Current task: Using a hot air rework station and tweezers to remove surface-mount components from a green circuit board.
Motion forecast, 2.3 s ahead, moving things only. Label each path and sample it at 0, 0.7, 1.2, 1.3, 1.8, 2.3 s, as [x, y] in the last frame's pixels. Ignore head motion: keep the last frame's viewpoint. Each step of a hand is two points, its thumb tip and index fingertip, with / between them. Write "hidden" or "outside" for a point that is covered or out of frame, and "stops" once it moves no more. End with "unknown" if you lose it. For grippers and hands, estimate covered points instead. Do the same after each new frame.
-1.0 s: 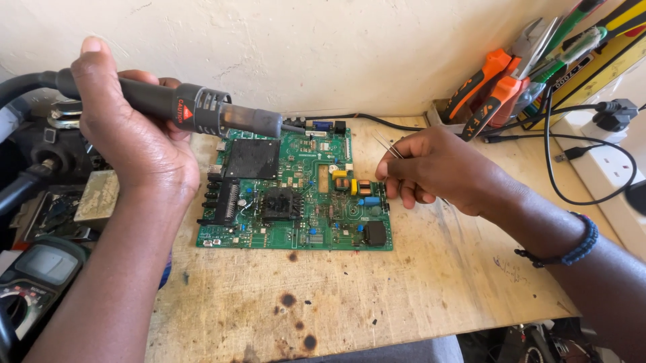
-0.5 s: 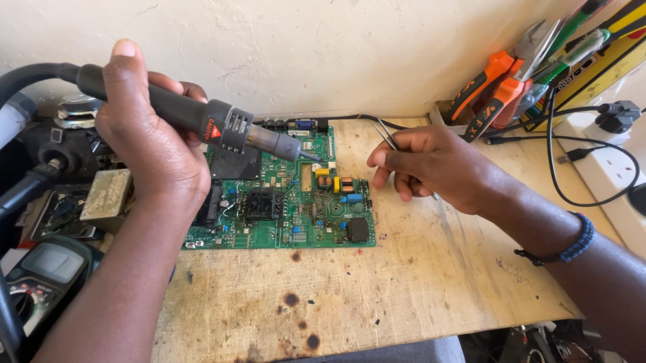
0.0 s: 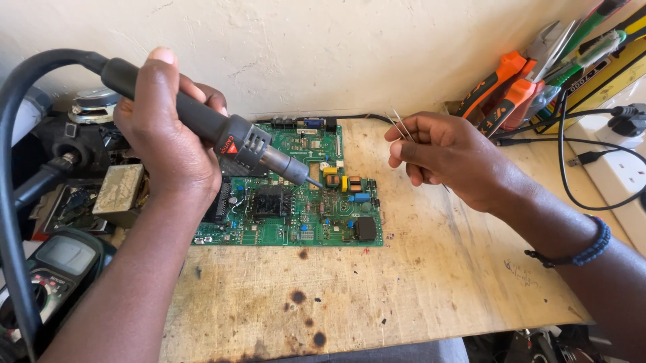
black hot air rework gun: [217, 129] [260, 152] [267, 155] [269, 156] [250, 146] [245, 140]
metal tweezers: [410, 140] [390, 143] [385, 142] [385, 142] [379, 196] [356, 207]
left hand: [165, 63]/[194, 103] [249, 87]/[264, 129] [263, 93]/[272, 132] [266, 92]/[273, 134] [233, 84]/[250, 121] [218, 80]/[233, 115]
right hand: [394, 149]/[387, 146] [383, 152]/[379, 158] [382, 152]/[371, 144] [382, 152]/[371, 143] [376, 207]/[376, 195] [360, 213]/[364, 202]

